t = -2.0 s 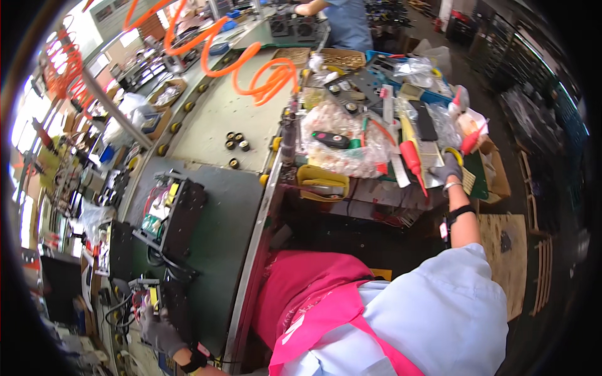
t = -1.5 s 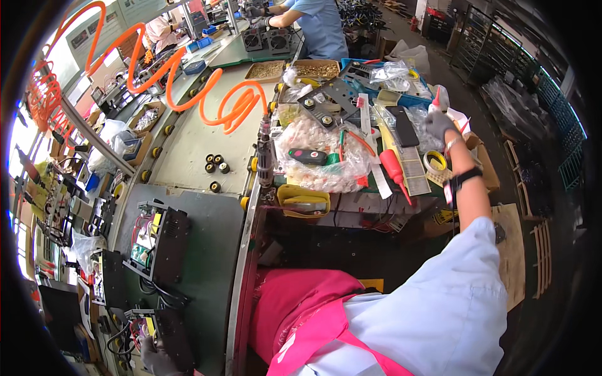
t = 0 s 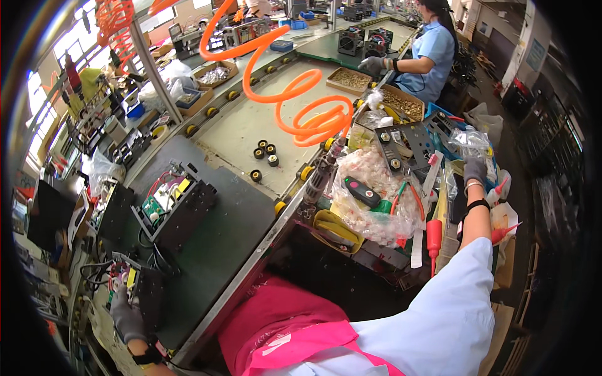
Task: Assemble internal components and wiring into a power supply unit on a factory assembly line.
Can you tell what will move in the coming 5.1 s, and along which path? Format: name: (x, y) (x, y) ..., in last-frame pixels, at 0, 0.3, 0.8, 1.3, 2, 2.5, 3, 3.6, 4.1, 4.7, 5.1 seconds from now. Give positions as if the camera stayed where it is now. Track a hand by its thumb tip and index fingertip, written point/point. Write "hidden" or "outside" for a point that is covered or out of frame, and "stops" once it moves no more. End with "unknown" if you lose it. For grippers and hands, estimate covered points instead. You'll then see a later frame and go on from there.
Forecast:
yellow-backed label sheet: hidden (474, 143) (294, 303) (191, 328) (200, 331) (191, 348) (205, 361) (210, 361) (211, 360) (212, 362) (197, 341)
left hand: (132, 303)/(122, 288) (130, 293)/(120, 279) (270, 331)/(237, 281) (196, 329)/(182, 313) (203, 331)/(188, 316) (171, 324)/(176, 314) (165, 332)/(186, 329) (172, 331)/(191, 330) (172, 332)/(191, 330) (175, 333)/(190, 331) (181, 328)/(162, 311)
right hand: (466, 155)/(468, 155) (505, 125)/(507, 125) (308, 274)/(302, 269) (179, 311)/(163, 289) (191, 314)/(184, 310) (178, 325)/(173, 319) (164, 305)/(166, 304) (159, 301)/(165, 300) (158, 300)/(167, 299) (170, 310)/(172, 310) (194, 324)/(186, 323)

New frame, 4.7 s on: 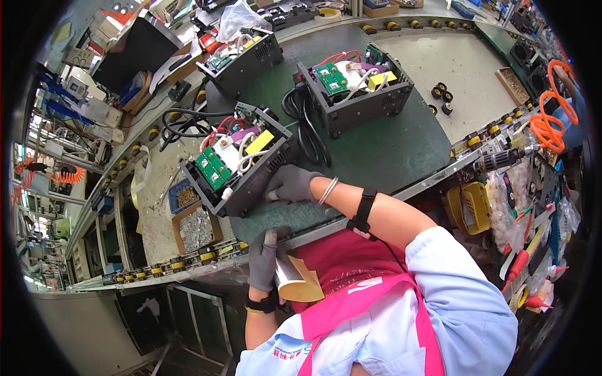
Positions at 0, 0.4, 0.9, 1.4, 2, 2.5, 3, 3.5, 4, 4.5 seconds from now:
yellow-backed label sheet: (296, 278) (319, 255) (331, 232) (335, 217) (338, 242) (341, 249) (343, 251) (342, 250) (341, 247) (347, 207)
shiny silver label: hidden hidden hidden (333, 179) (365, 174) (373, 118) (370, 119) (365, 114) (371, 109) (371, 109)
left hand: (272, 231)/(284, 232) (321, 236)/(299, 205) (330, 223)/(318, 207) (334, 213)/(300, 184) (350, 196)/(352, 188) (332, 190)/(342, 198) (333, 192)/(342, 202) (333, 193)/(341, 201) (328, 196)/(336, 197) (342, 218)/(333, 195)
right hand: (271, 198)/(271, 198) (316, 231)/(304, 225) (330, 225)/(313, 199) (342, 178)/(333, 177) (366, 168)/(362, 144) (373, 119)/(368, 120) (369, 118)/(367, 122) (364, 124)/(373, 127) (368, 149)/(366, 146) (358, 192)/(349, 176)

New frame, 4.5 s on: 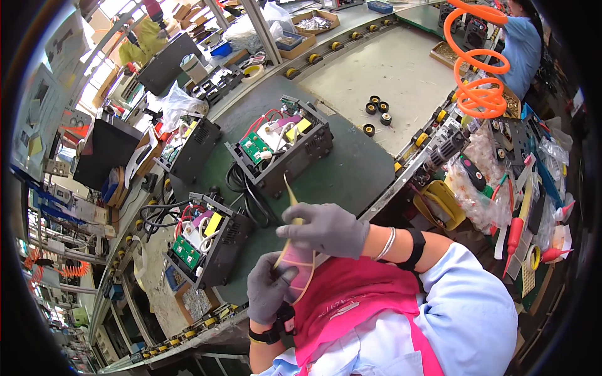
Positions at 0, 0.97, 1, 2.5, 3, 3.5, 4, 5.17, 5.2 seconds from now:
yellow-backed label sheet: (295, 258) (300, 275) (300, 275) (266, 301) (259, 294) (243, 318) (251, 308) (259, 316) (258, 317)
open black power supply unit: (207, 240) (207, 240) (207, 240) (207, 240) (202, 238) (203, 251) stops
open black power supply unit: (280, 144) (280, 144) (280, 144) (274, 145) (277, 173) (299, 218) stops
shiny silver label: hidden hidden hidden (273, 199) (275, 241) (194, 79) (203, 154) stops
left hand: (296, 268)/(283, 251) (297, 266)/(281, 255) (297, 266)/(281, 254) (239, 261)/(228, 247) (225, 266)/(210, 260) (218, 290)/(211, 283) (224, 298)/(218, 296) (222, 304)/(217, 304) (222, 304)/(217, 304)
right hand: (300, 243)/(286, 233) (298, 264)/(279, 246) (298, 264)/(279, 247) (288, 193)/(286, 190) (295, 228)/(289, 226) (208, 78)/(208, 76) (208, 152)/(211, 153) (207, 156)/(216, 157) (209, 156)/(217, 157)

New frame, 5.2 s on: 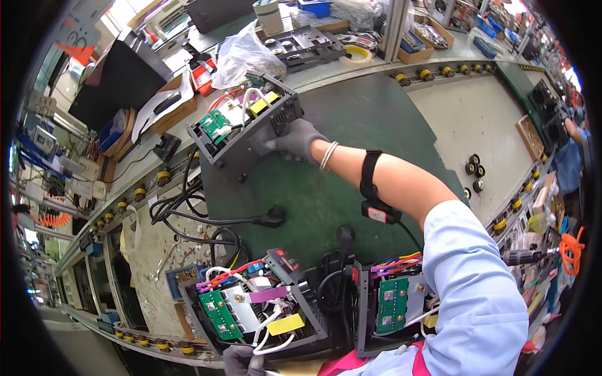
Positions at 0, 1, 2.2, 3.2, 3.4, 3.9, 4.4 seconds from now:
yellow-backed label sheet: (296, 368) (297, 363) (527, 150) (508, 210) stops
round black rubber foot: (478, 186) (478, 186) hidden (463, 176) (466, 177) (477, 205) (479, 204)
plastic bag of white connectors: hidden hidden (526, 285) (526, 285) (526, 285) (526, 285) (519, 270)
left hand: (255, 352)/(246, 349) (263, 334)/(245, 331) (382, 318)/(370, 302) (381, 316)/(377, 309) (382, 316)/(379, 309) (378, 315)/(372, 305) (374, 312)/(372, 303)
right hand: (270, 144)/(281, 149) (454, 308)/(450, 281) (500, 182)/(502, 177) (465, 184)/(466, 170) (470, 183)/(471, 175) (488, 214)/(487, 208) (506, 283)/(504, 276)

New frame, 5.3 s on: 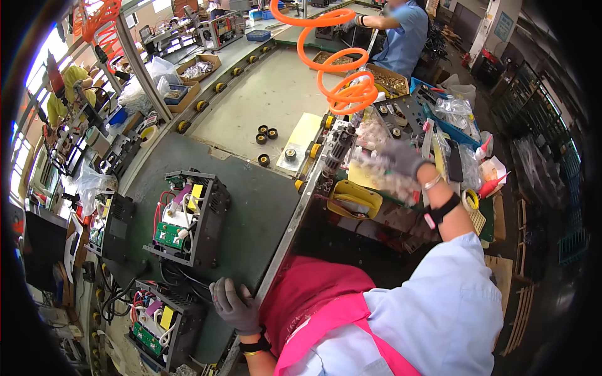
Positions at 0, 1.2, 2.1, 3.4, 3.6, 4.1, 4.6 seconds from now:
plastic bag of white connectors: (384, 160) (379, 160) (373, 158) (285, 289) (285, 289) hidden hidden
small white connector: hidden hidden hidden (200, 361) (190, 375) (186, 367) (172, 357)
left hand: (242, 286)/(227, 280) (242, 285)/(231, 280) (250, 284)/(237, 278) (191, 367)/(193, 358) outside/(184, 373) (185, 369)/(179, 365) (173, 360)/(167, 357)
right hand: (388, 161)/(382, 156) (373, 148)/(367, 143) (366, 157)/(364, 151) (191, 358)/(162, 354) (176, 354)/(164, 352) (168, 344)/(159, 340) (179, 342)/(165, 344)

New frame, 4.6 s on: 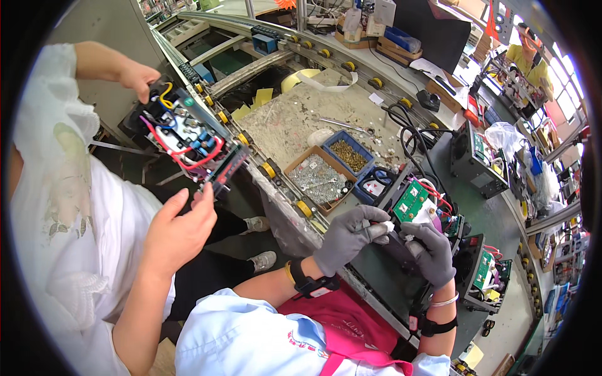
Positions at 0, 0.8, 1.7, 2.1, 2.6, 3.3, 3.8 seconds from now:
right hand: (403, 248)/(404, 226) (401, 244)/(404, 230) (398, 245)/(404, 232) (397, 243)/(404, 231) (398, 243)/(405, 229) (391, 240)/(396, 229) (390, 240)/(394, 227)

